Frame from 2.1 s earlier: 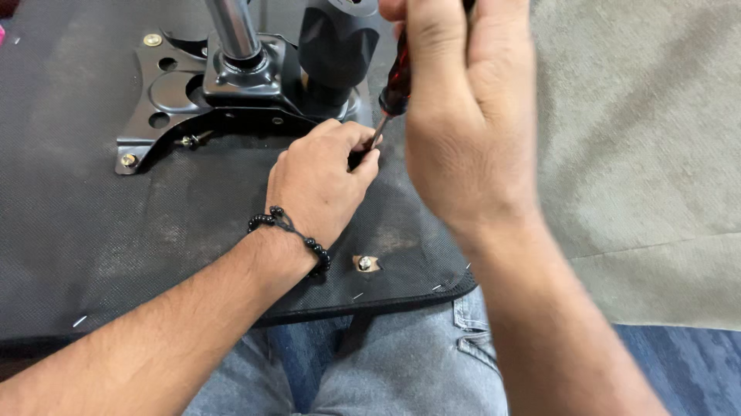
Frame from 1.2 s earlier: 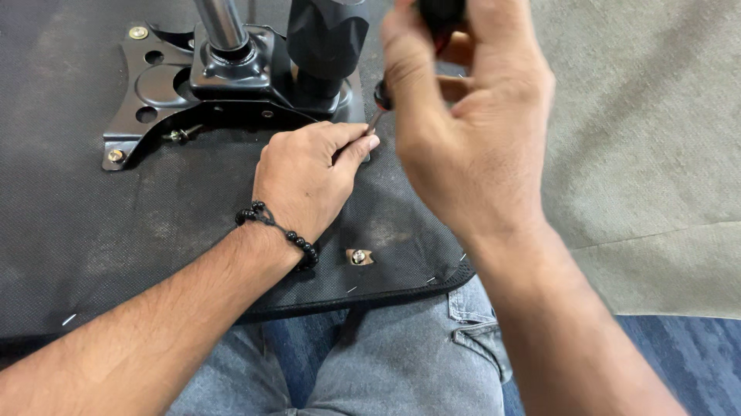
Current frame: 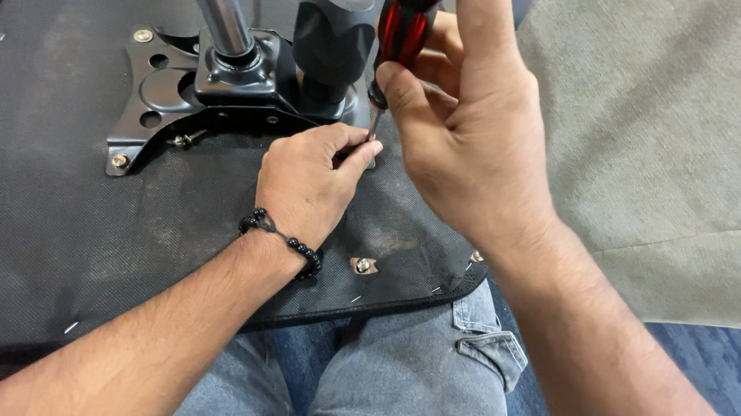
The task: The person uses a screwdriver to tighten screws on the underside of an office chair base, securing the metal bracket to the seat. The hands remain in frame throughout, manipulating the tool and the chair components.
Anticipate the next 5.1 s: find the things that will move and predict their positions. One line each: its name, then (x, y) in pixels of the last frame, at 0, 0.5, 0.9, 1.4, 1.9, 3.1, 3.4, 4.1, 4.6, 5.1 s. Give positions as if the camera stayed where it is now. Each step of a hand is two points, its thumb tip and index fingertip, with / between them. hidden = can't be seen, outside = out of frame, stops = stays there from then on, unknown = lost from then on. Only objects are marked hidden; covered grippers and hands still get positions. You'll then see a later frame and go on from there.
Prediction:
red and black screwdriver: (399, 46) (404, 47) (393, 56) (412, 62) (365, 72) (436, 50) (461, 61) (414, 64) (432, 67) (396, 85)
left hand: (374, 147)/(367, 140) (373, 149)/(370, 140) (360, 157)/(355, 165) (367, 154)/(361, 156) (369, 155)/(366, 154) (371, 155)/(371, 137) (373, 154)/(370, 137) (370, 156)/(372, 141) (371, 153)/(371, 140) (361, 140)/(360, 130)
right hand: (402, 75)/outside (381, 59)/(428, 3) (377, 70)/outside (384, 56)/(453, 8) (342, 92)/(383, 37) (409, 50)/(526, 4) (447, 67)/(531, 23) (373, 60)/(441, 41) (407, 87)/(471, 28) (352, 95)/(378, 58)

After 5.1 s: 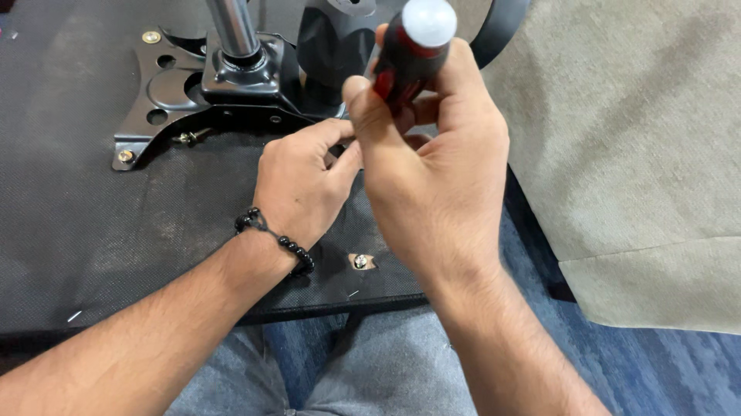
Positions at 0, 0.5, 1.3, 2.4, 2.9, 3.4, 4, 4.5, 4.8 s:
red and black screwdriver: (397, 83) (252, 57) (40, 27) (48, 21) (35, 21) outside (13, 30) outside outside
left hand: (364, 138)/(363, 129) (255, 145)/(248, 130) (121, 145)/(97, 120) (128, 149)/(75, 112) (112, 141)/(118, 136) (108, 136)/(113, 141) (96, 140)/(104, 142) (114, 133)/(93, 139) (114, 136)/(100, 137)
right hand: (357, 91)/(381, 57) (210, 93)/(238, 18) (17, 40)/(41, 7) (35, 43)/(52, 8) outside outside outside outside outside

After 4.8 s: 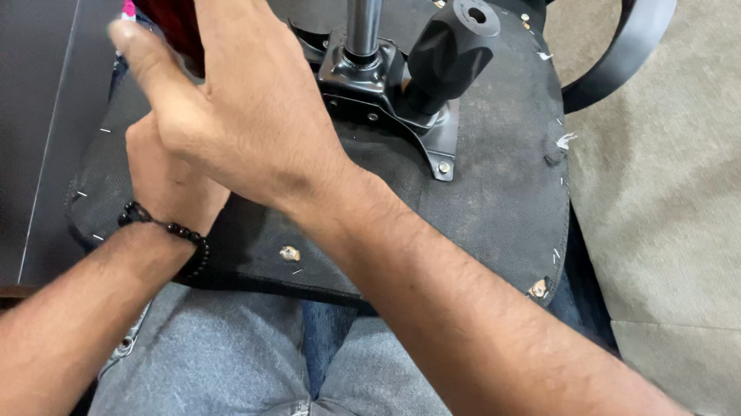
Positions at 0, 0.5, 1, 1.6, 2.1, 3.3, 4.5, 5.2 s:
red and black screwdriver: (183, 37) (202, 28) (187, 20) (208, 37) (206, 44) (216, 56) (145, 28) (181, 32)
left hand: (233, 121)/(221, 120) (223, 109)/(228, 108) (223, 110)/(223, 110) (230, 103)/(228, 114) (229, 115)/(224, 107) (237, 114)/(235, 110) (233, 134)/(222, 131) (223, 125)/(216, 126)
right hand: (116, 32)/(156, 22) (121, 23)/(195, 3) (163, 45)/(193, 4) (177, 63)/(183, 18) (179, 78)/(203, 58) (202, 86)/(211, 71) (94, 18)/(133, 34) (142, 22)/(164, 39)

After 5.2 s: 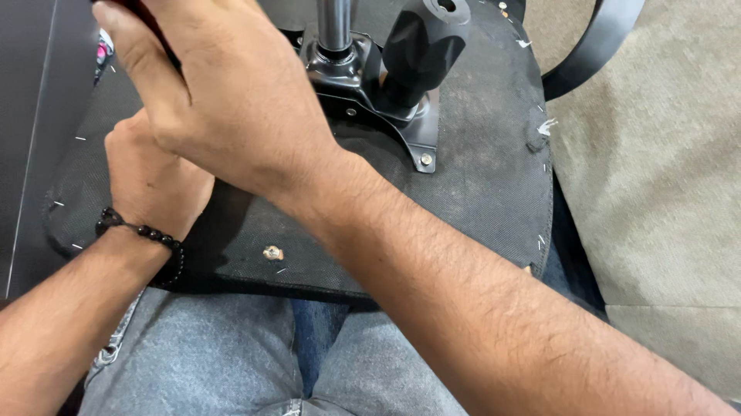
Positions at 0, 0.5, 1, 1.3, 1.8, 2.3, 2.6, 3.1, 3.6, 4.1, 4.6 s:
red and black screwdriver: (150, 28) (146, 24) (171, 8) (182, 30) (153, 19) (170, 14) (181, 11) (173, 18) (164, 25) (169, 30) (173, 34)
left hand: (208, 124)/(201, 126) (224, 124)/(214, 134) (207, 114)/(198, 141) (205, 117)/(206, 121) (218, 115)/(206, 140) (222, 118)/(209, 141) (219, 117)/(217, 121) (228, 120)/(219, 130) (235, 123)/(220, 132) (224, 126)/(209, 136) (227, 126)/(211, 130)
right hand: (108, 19)/(134, 36) (85, 3)/(117, 13) outside/(160, 31) outside/(166, 48) outside/(138, 36) (111, 7)/(122, 37) outside/(168, 27) (123, 9)/(102, 2) outside/(130, 23) (102, 5)/(125, 24) (138, 38)/(161, 12)

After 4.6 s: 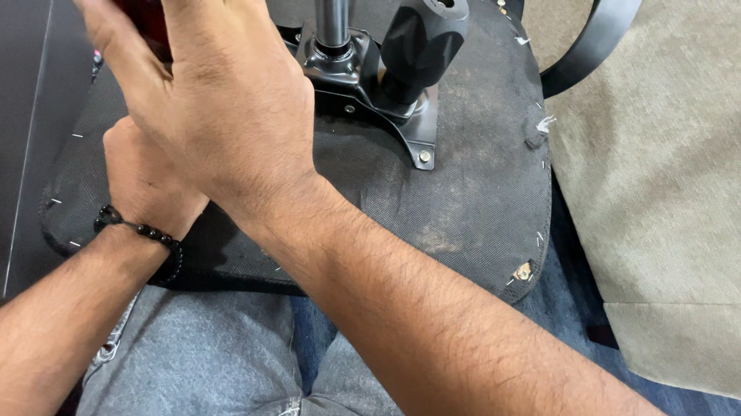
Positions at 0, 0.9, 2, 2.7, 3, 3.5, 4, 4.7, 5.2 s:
red and black screwdriver: (152, 30) (66, 12) (133, 38) (153, 18) (156, 26) (167, 13) (172, 19) (192, 30) (275, 148)
left hand: (215, 125)/(199, 130) (208, 117)/(189, 114) (215, 114)/(204, 123) (212, 115)/(197, 133) (210, 110)/(196, 138) (203, 110)/(195, 138) (211, 115)/(192, 137) (210, 112)/(200, 129) (261, 141)/(262, 143)
right hand: (114, 36)/(138, 8) (49, 31)/(68, 34) (79, 40)/(105, 3) (86, 0)/(142, 38) outside/(133, 43) outside/(147, 4) outside/(150, 20) (134, 26)/(186, 1) (227, 163)/(265, 120)

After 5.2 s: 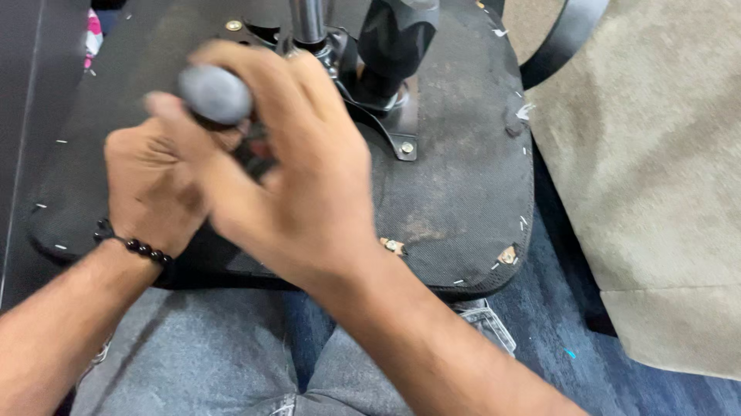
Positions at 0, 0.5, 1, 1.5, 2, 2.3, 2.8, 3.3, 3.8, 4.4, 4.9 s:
red and black screwdriver: (237, 129) (388, 198) (355, 201) (354, 203) (353, 198) (354, 198) (350, 195) (335, 196) (338, 197) (332, 199) (329, 201)
left hand: (232, 130)/(234, 133) (349, 153)/(310, 107) (347, 165)/(330, 109) (337, 164)/(333, 110) (336, 161)/(330, 105) (340, 163)/(333, 102) (331, 157)/(323, 109) (346, 134)/(350, 176) (343, 132)/(336, 172) (337, 130)/(340, 163) (340, 135)/(337, 164)
right hand: (189, 146)/(224, 101) (389, 228)/(423, 208) (345, 238)/(369, 226) (332, 236)/(360, 226) (347, 229)/(357, 234) (346, 229)/(358, 232) (340, 224)/(353, 230) (352, 170)/(311, 213) (316, 186)/(329, 214) (321, 179)/(313, 216) (318, 181)/(303, 214)

